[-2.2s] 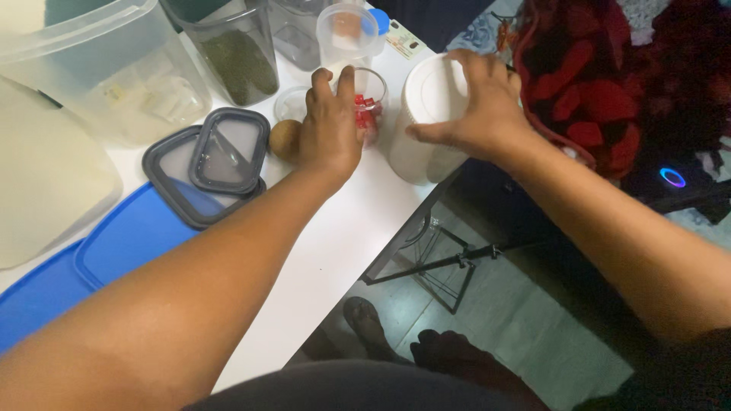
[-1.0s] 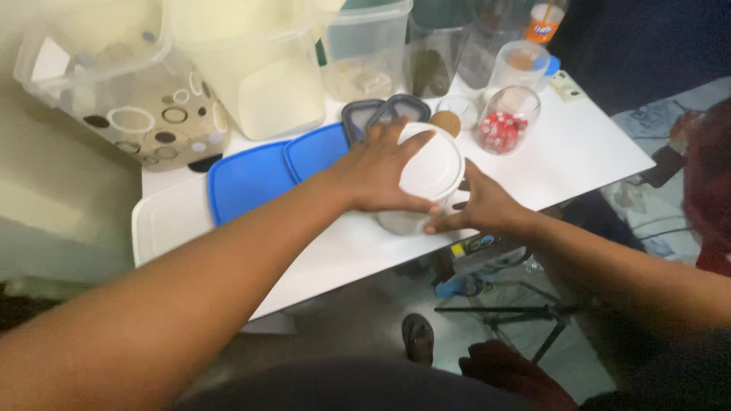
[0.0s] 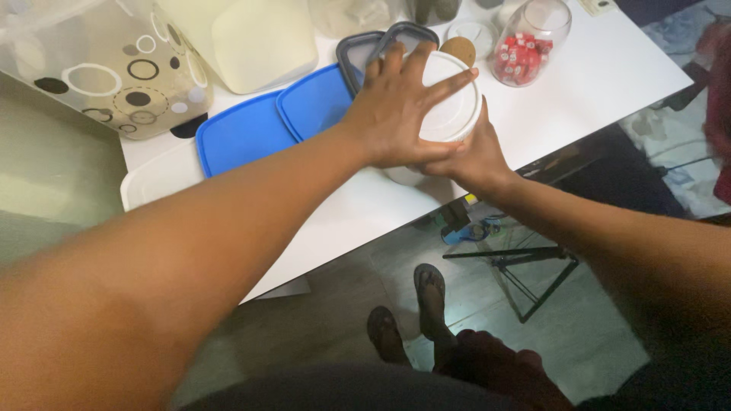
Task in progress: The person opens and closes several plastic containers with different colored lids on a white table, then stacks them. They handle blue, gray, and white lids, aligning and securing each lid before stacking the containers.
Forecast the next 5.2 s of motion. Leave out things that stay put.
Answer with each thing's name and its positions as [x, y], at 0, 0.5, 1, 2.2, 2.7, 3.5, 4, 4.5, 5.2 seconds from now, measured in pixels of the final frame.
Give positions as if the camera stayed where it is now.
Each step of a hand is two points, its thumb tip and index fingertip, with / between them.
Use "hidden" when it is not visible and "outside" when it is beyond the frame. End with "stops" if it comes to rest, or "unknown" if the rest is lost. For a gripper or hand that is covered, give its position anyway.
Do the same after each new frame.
round clear container of grain: [420, 148] [422, 143] [424, 140] [432, 148] [427, 147] [424, 144] [420, 135] [442, 108] [493, 108]
round white lid: [439, 97] [433, 93] [426, 96] [441, 107] [436, 101] [426, 100] [424, 62] [323, 156] [385, 173]
left hand: [452, 150]/[475, 75] [454, 149]/[460, 65] [471, 126]/[420, 53] [481, 140]/[440, 65] [464, 149]/[450, 43] [466, 137]/[429, 54] [457, 113]/[427, 18] [257, 129]/[321, 123] [342, 156]/[369, 159]
right hand: [419, 167]/[457, 86] [405, 164]/[445, 83] [396, 159]/[452, 98] [405, 167]/[457, 116] [417, 181]/[443, 89] [389, 172]/[442, 106] [413, 165]/[444, 77] [422, 151]/[479, 82] [480, 146]/[543, 84]

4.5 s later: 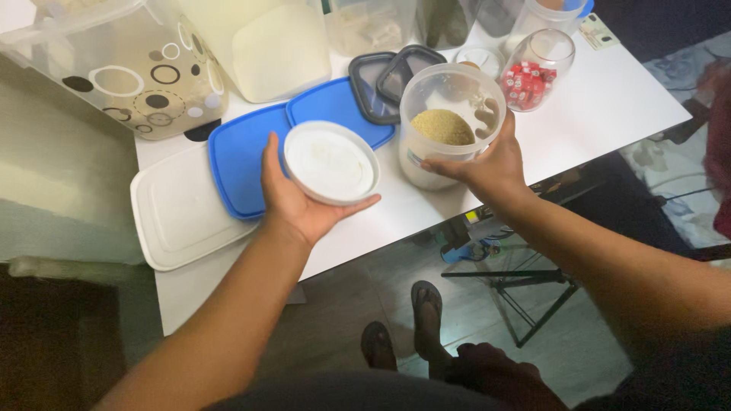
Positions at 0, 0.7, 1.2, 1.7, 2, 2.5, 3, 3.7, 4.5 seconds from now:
round clear container of grain: [447, 128] [502, 129] [597, 122] [637, 76] [643, 70] [612, 64] stops
round white lid: [331, 163] [387, 186] [428, 156] [480, 133] [487, 136] [474, 130] stops
large blue lid: [251, 160] [251, 160] [251, 160] [251, 160] [251, 160] [251, 160] [251, 160] [247, 192] [232, 210]
left hand: [271, 132]/[331, 132] [348, 166]/[373, 171] [423, 162]/[392, 161] [481, 148]/[442, 137] [484, 156]/[448, 142] [380, 176]/[357, 155] [211, 232]/[194, 211] [211, 231]/[207, 218] [181, 226]/[172, 226]
right hand: [425, 165]/[483, 105] [480, 165]/[542, 111] [561, 143]/[643, 121] [598, 92]/[690, 76] [601, 91]/[687, 72] [476, 163]/[492, 139] [299, 216]/[289, 186] [258, 271]/[236, 254] [261, 266]/[231, 233]

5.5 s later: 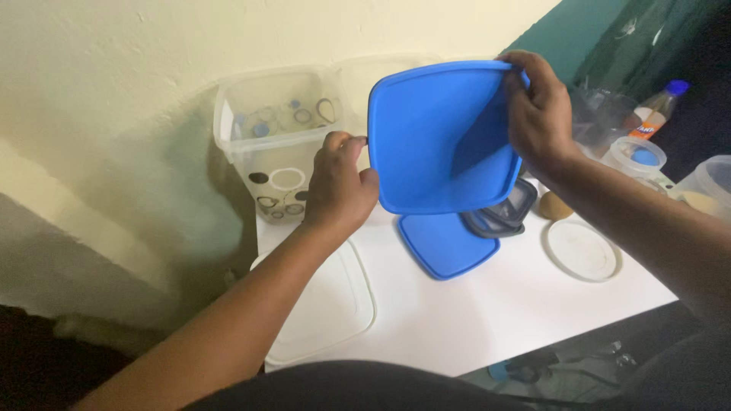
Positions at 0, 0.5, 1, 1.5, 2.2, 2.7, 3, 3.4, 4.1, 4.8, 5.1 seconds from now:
large blue lid: [445, 138] [461, 89] [417, 104] [418, 109] [400, 110] [399, 114] [400, 111] [408, 104] [412, 102] [417, 97] [410, 88]
large clear container of flour: [360, 97] [381, 124] [407, 133] [416, 155] [409, 153] [411, 144] stops
left hand: [367, 171]/[362, 140] [377, 144]/[375, 126] [365, 142]/[363, 132] [365, 111]/[341, 112] [340, 89]/[332, 83] [341, 85]/[333, 85] [338, 82]/[334, 79] [338, 90]/[328, 75] [352, 87]/[346, 79] [347, 84]/[351, 73] [365, 106]/[340, 111]
right hand: [511, 76]/[502, 62] [525, 28]/[524, 18] [454, 59]/[455, 60] [446, 58]/[449, 56] [430, 60]/[432, 61] [430, 64]/[426, 63] [412, 62]/[416, 62] [339, 66]/[346, 65] [385, 49]/[400, 65] [452, 56]/[477, 51] [458, 87]/[459, 117]

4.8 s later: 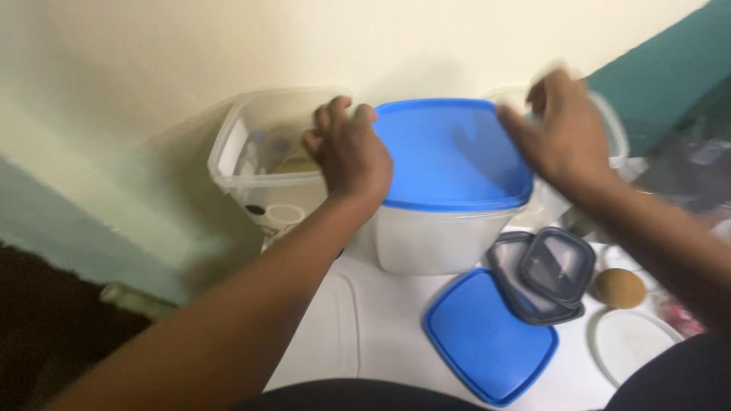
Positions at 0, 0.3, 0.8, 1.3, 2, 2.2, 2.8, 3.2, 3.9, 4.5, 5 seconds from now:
large blue lid: [449, 155] [439, 147] [446, 156] [447, 145] [450, 125] stops
square white lid: [318, 331] [318, 331] [318, 331] [318, 331] [305, 341] [317, 344] [265, 206] [257, 185] [277, 161] [280, 185] [276, 211]
circle-patterned container: [280, 166] [280, 166] [280, 166] [280, 166] [280, 166] [280, 166] [280, 166] [280, 166] [296, 216] [298, 246] [289, 271]
left hand: [366, 132]/[372, 118] [381, 165]/[352, 166] [394, 180]/[387, 191] [336, 191]/[327, 208] [252, 363]/[252, 329] [267, 357]/[264, 328] [208, 185]/[205, 184] [206, 156]/[215, 160] [246, 128]/[239, 142] [231, 155]/[246, 155] [223, 167]/[240, 162]
right hand: [501, 110]/[537, 104] [504, 144]/[502, 177] [518, 157]/[509, 185] [498, 180]/[504, 209] [383, 325]/[390, 309] [371, 337]/[379, 308] [365, 174]/[372, 184] [346, 166]/[342, 142] [345, 206]/[333, 173] [360, 234]/[345, 203] [371, 166]/[381, 157]

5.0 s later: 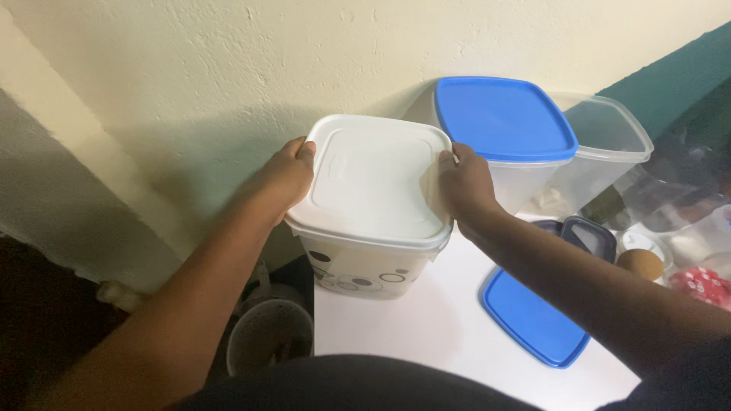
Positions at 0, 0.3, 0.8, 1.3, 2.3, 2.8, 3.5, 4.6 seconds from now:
square white lid: [375, 179] [378, 186] [377, 187] [380, 180] [377, 199] [365, 218] [371, 170] [365, 142]
circle-patterned container: [368, 243] [373, 250] [372, 252] [376, 244] [373, 262] [369, 281] [368, 233] [360, 206]
left hand: [311, 141]/[315, 141] [301, 164]/[298, 167] [323, 130]/[316, 144] [328, 128]/[325, 139] [350, 127]/[339, 133] [401, 120]/[386, 137] [305, 170]/[287, 187] [299, 142]/[282, 153]
right hand: [443, 151]/[444, 147] [442, 150]/[441, 159] [443, 153]/[451, 170] [433, 151]/[448, 148] [448, 172]/[448, 192] [429, 167]/[436, 189] [441, 151]/[443, 170] [429, 161]/[424, 181]

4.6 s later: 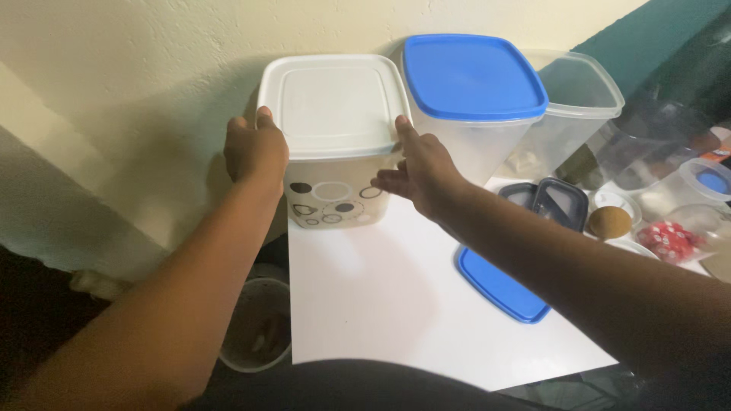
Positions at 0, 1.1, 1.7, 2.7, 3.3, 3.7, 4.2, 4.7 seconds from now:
small blue lid: [507, 280] [542, 283] [414, 284] [388, 286] [388, 286] [388, 286] [388, 286] [422, 302]
circle-patterned container: [335, 174] [354, 166] stops
larger gray-rimmed lid: [508, 199] [508, 199] [683, 268] [599, 279] [554, 307] [464, 275] [368, 265] [389, 281]
smaller gray-rimmed lid: [560, 205] [560, 205] [560, 205] [560, 265] [563, 244] [527, 251] [445, 245] [465, 247]
left hand: [262, 109]/[247, 123] [496, 320]/[485, 307] [385, 292]/[358, 272] [506, 316]/[509, 320] [482, 356]/[493, 341] [415, 323]/[430, 307] [347, 313]/[338, 293] [363, 298]/[359, 318]
right hand: [400, 120]/[398, 143] [554, 299]/[540, 272] [548, 300]/[541, 271] [577, 310]/[571, 301] [576, 285]/[571, 274] [527, 287]/[527, 276] [450, 278]/[476, 255] [455, 301]/[457, 310]

